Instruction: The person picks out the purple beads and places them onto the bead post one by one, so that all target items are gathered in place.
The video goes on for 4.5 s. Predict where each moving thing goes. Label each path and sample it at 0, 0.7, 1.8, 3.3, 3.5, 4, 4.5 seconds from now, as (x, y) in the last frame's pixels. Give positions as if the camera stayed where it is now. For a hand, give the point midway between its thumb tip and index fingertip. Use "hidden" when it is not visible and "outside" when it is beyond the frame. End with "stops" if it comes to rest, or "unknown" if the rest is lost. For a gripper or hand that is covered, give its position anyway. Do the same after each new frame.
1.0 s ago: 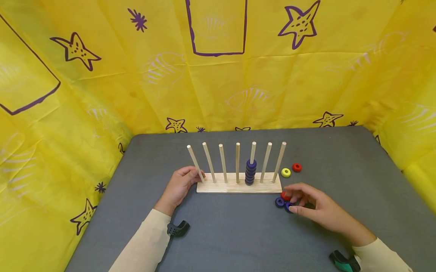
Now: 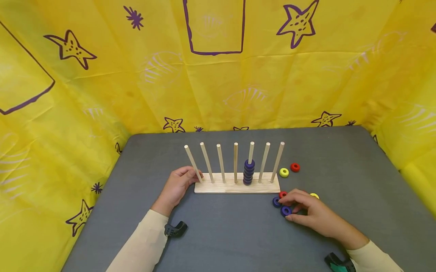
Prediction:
purple bead: (286, 211) (287, 211) (284, 204) (270, 176) (270, 168) (266, 155) (263, 150)
right hand: (282, 212) (281, 215) (280, 208) (266, 180) (266, 174) (262, 158) (257, 152)

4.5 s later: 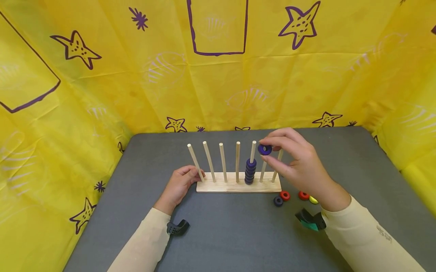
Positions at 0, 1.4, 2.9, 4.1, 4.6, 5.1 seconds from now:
purple bead: (265, 149) (255, 144) (252, 158) stops
right hand: (259, 151) (250, 147) (250, 147) (274, 144) (280, 144) (284, 156)

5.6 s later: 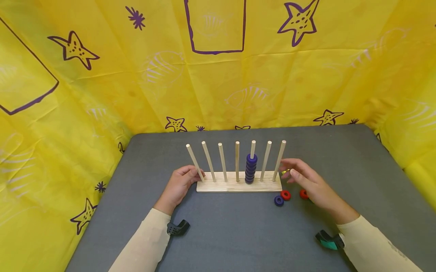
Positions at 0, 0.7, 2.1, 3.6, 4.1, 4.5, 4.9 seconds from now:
purple bead: (279, 200) (279, 200) (278, 199) (283, 191) (282, 187) (281, 182) (279, 175)
right hand: (284, 168) (277, 190) (274, 202) (277, 195) (276, 190) (275, 186) (272, 179)

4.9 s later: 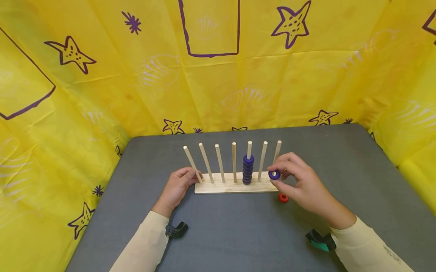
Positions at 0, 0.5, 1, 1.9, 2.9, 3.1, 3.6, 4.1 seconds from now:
purple bead: (275, 174) (271, 164) (266, 156) (255, 143) (250, 143) (250, 143) (250, 143) (249, 154)
right hand: (269, 178) (267, 169) (262, 161) (250, 147) stops

